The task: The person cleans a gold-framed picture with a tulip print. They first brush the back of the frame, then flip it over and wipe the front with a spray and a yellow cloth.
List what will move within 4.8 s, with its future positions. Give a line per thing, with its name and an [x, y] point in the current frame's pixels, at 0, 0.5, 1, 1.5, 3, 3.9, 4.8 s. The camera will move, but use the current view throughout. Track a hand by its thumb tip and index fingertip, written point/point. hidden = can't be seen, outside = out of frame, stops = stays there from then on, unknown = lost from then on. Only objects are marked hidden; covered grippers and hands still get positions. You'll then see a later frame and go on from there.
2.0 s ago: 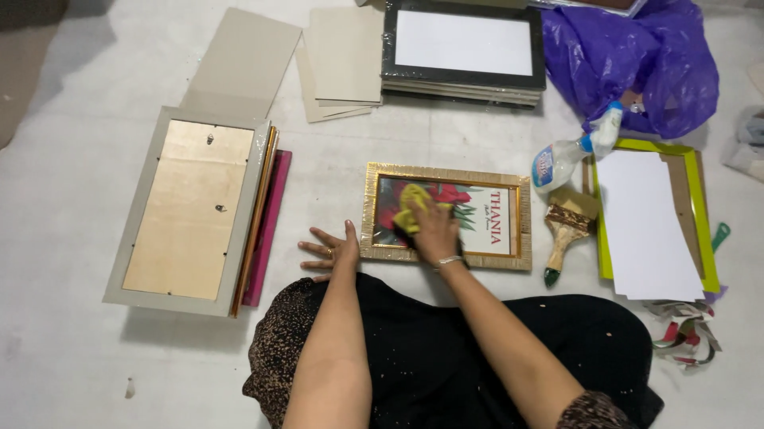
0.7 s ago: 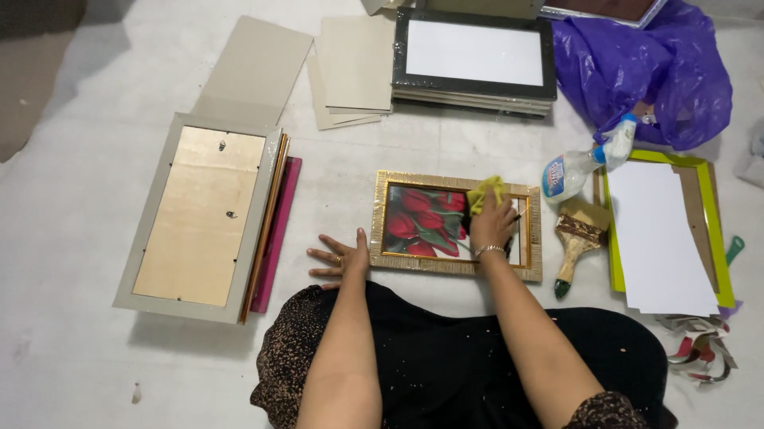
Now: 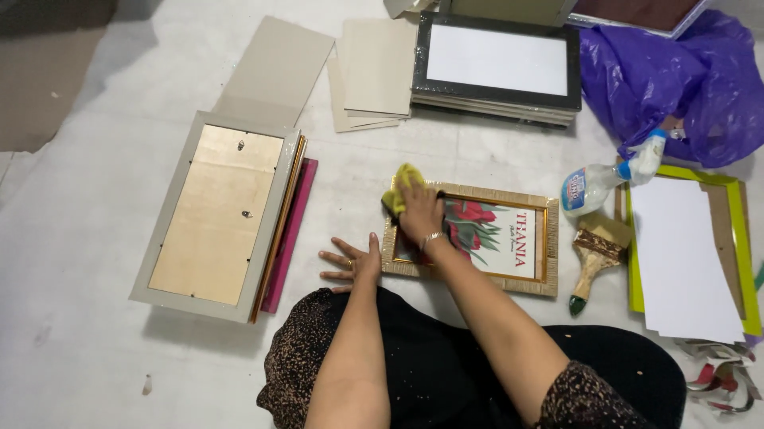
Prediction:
yellow cloth: [403, 193] [414, 243] [446, 225] [477, 200] [530, 264] [539, 271] [537, 269]
right hand: [406, 214]/[398, 185] [421, 253]/[407, 235] [451, 247]/[441, 220] [481, 220]/[475, 189] [537, 271]/[526, 262] [543, 288]/[536, 262] [538, 280]/[535, 257]

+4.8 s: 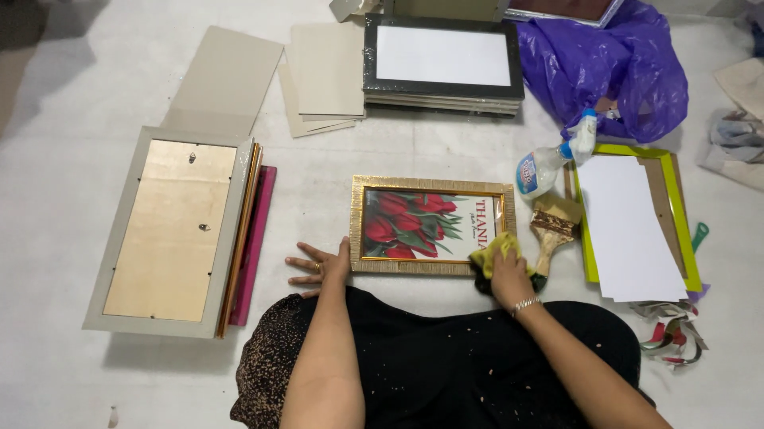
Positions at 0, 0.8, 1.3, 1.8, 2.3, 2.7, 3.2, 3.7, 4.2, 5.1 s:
yellow cloth: [499, 256] [452, 228] [447, 192] [381, 246] [363, 224] [360, 235] [425, 188] [366, 211] [450, 234] [469, 263]
left hand: [346, 238]/[297, 246] [347, 237]/[298, 244] [346, 236]/[298, 244] [345, 236]/[297, 243] [333, 233]/[297, 244] [330, 230]/[300, 243] [333, 229]/[299, 243] [332, 230]/[299, 243] [331, 232]/[298, 245] [346, 248]/[317, 245]
right hand: [500, 267]/[496, 245] [457, 239]/[444, 220] [449, 205]/[444, 176] [393, 254]/[371, 236] [372, 240]/[358, 214] [359, 242]/[349, 227] [426, 196]/[422, 175] [372, 219]/[368, 199] [441, 249]/[447, 222] [473, 274]/[454, 252]

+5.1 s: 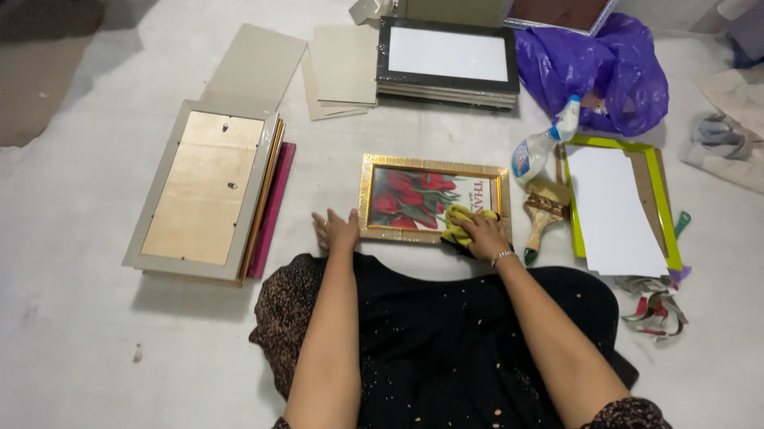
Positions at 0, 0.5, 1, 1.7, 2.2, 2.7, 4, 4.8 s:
yellow cloth: [467, 226] [468, 237] [468, 237] [460, 213] [479, 215] [486, 202] [424, 156] [391, 153]
left hand: [355, 209]/[329, 208] [350, 222]/[331, 215] [394, 213]/[380, 198] [500, 225]/[481, 202] [488, 240]/[497, 231] [495, 228]/[500, 209] [435, 182]/[437, 162] [406, 181]/[405, 160]
right hand: [470, 240]/[454, 219] [492, 235]/[495, 215] [507, 235]/[504, 205] [506, 200]/[502, 198] [522, 190]/[516, 185] [506, 205]/[507, 203] [497, 209]/[506, 199] [497, 211]/[507, 200]

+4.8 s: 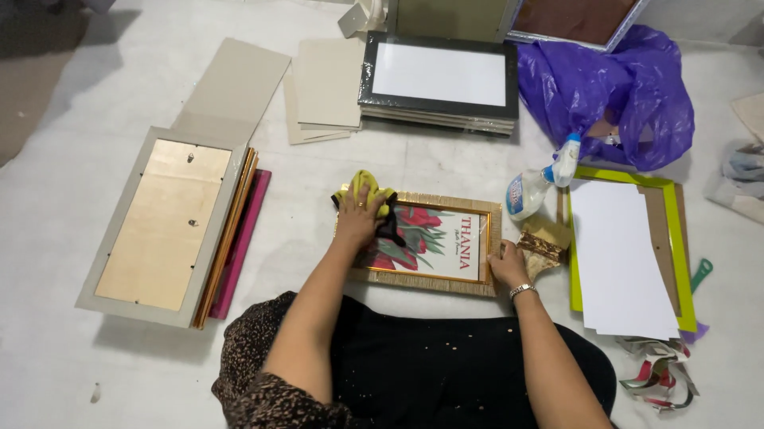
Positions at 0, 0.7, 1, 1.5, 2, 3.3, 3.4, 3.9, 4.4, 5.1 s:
gold-framed tulip picture: [417, 242] [417, 242] [418, 241] [416, 240] [419, 237] [429, 223] [428, 225] [420, 231] stops
yellow cloth: [364, 198] [365, 202] [449, 225] [363, 217] [382, 235] [467, 247] [450, 241] [384, 218] [361, 198] [355, 191]
left hand: [383, 224]/[383, 201] [396, 219]/[388, 197] [475, 251]/[467, 223] [393, 229]/[382, 213] [410, 258]/[402, 235] [493, 273]/[481, 244] [469, 267]/[464, 238] [412, 217]/[390, 202] [386, 213]/[375, 195] [374, 207]/[365, 186]
right hand: [487, 258]/[502, 245] [484, 258]/[499, 246] [486, 257]/[503, 245] [482, 258]/[500, 243] [491, 257]/[507, 246] [522, 237]/[514, 238] [525, 236]/[513, 232] [516, 233]/[513, 228] [515, 233]/[506, 229] [507, 233]/[503, 228]

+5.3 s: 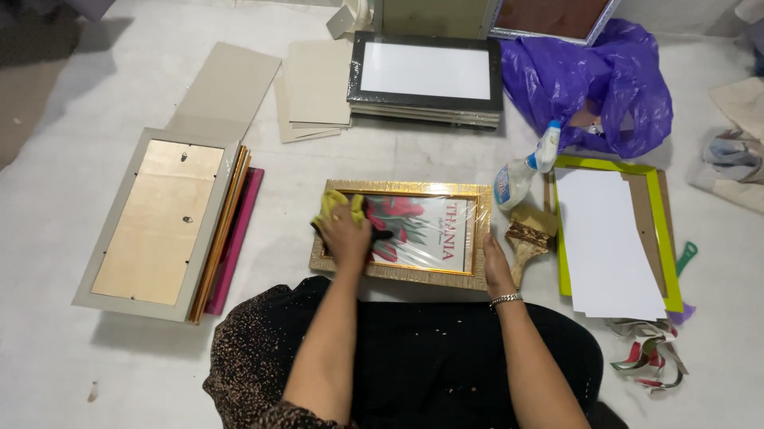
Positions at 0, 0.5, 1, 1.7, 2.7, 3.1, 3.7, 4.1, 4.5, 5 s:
yellow cloth: [341, 214] [466, 249] [472, 234] [358, 238] [422, 232] [356, 201] [343, 196] [426, 211] [351, 216] [459, 253]
left hand: [364, 222]/[350, 206] [487, 279]/[483, 250] [484, 263]/[488, 235] [386, 240]/[362, 231] [435, 256]/[429, 228] [385, 205]/[357, 183] [368, 213]/[354, 187] [440, 233]/[432, 202] [372, 239]/[356, 210] [468, 282]/[464, 251]
right hand: [489, 235]/[486, 228] [506, 232]/[486, 228] [519, 224]/[485, 228] [478, 236]/[474, 244] stops

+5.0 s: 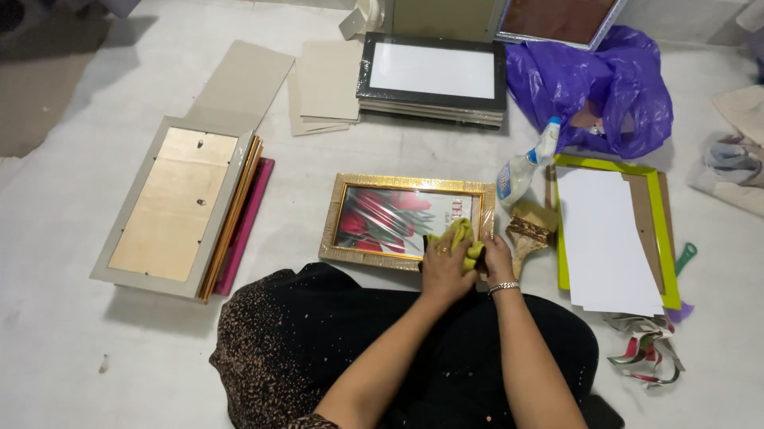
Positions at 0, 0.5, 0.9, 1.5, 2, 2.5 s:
yellow cloth: [460, 243] [340, 232] [475, 247] [373, 217] [352, 199] [430, 191]
left hand: [467, 272]/[465, 241] [365, 235]/[342, 221] [492, 276]/[486, 243] [396, 227]/[376, 210] [374, 211]/[360, 193] [443, 204]/[438, 183]
right hand: [482, 231]/[479, 237] [487, 230]/[484, 234] [508, 226]/[493, 229] [513, 223]/[503, 227] [504, 219]/[496, 225] [499, 214]/[495, 222]

